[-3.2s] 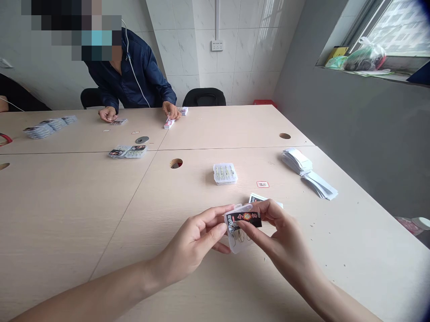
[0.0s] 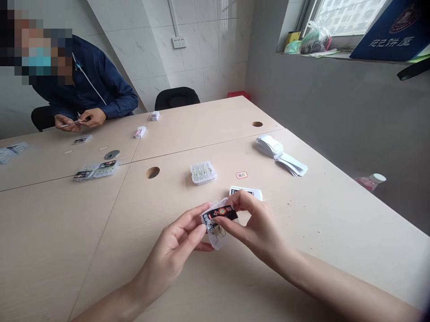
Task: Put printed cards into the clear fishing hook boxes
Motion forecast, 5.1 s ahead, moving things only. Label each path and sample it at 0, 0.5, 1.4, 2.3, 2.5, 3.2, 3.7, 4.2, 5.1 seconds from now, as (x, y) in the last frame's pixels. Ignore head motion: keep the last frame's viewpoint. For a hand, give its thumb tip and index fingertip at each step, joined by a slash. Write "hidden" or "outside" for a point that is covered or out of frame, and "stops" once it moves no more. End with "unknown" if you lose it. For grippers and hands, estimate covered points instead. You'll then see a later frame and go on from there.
black printed card: (220, 216) (220, 216) (219, 219) (214, 219) (214, 219) (214, 218) (213, 219) (213, 222) (214, 219)
right hand: (219, 218)/(232, 216) (220, 218)/(232, 217) (219, 220)/(231, 219) (226, 213)/(223, 218) (227, 212)/(222, 217) (226, 214)/(222, 209) (228, 213)/(230, 220) (228, 221)/(230, 228) (230, 215)/(231, 220)

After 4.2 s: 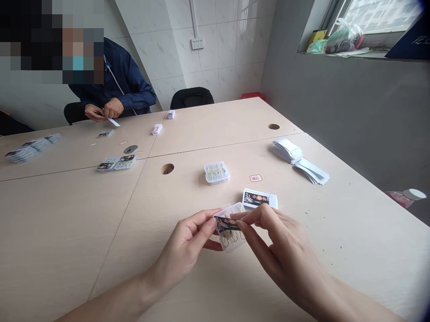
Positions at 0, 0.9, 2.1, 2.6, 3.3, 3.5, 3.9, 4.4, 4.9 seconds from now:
right hand: (246, 224)/(247, 231) (248, 218)/(249, 224) (247, 216)/(247, 222) (246, 220)/(244, 218) (241, 231)/(241, 229) (242, 234)/(243, 237) (242, 239)/(238, 239) (245, 225)/(250, 230) (246, 221)/(254, 224)

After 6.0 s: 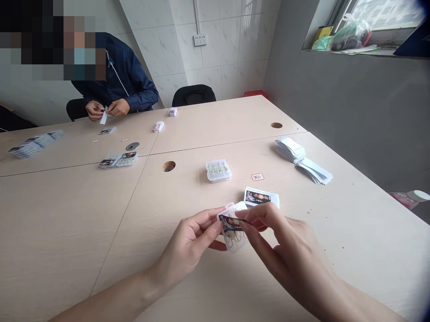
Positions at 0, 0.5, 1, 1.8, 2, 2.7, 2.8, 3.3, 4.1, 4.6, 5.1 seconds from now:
right hand: (248, 227)/(247, 225) (249, 233)/(243, 230) (249, 228)/(254, 232) (253, 223)/(258, 229) (253, 224)/(258, 230) (252, 224)/(257, 229) (252, 223)/(256, 229) (253, 221)/(256, 229) (252, 219)/(254, 224) stops

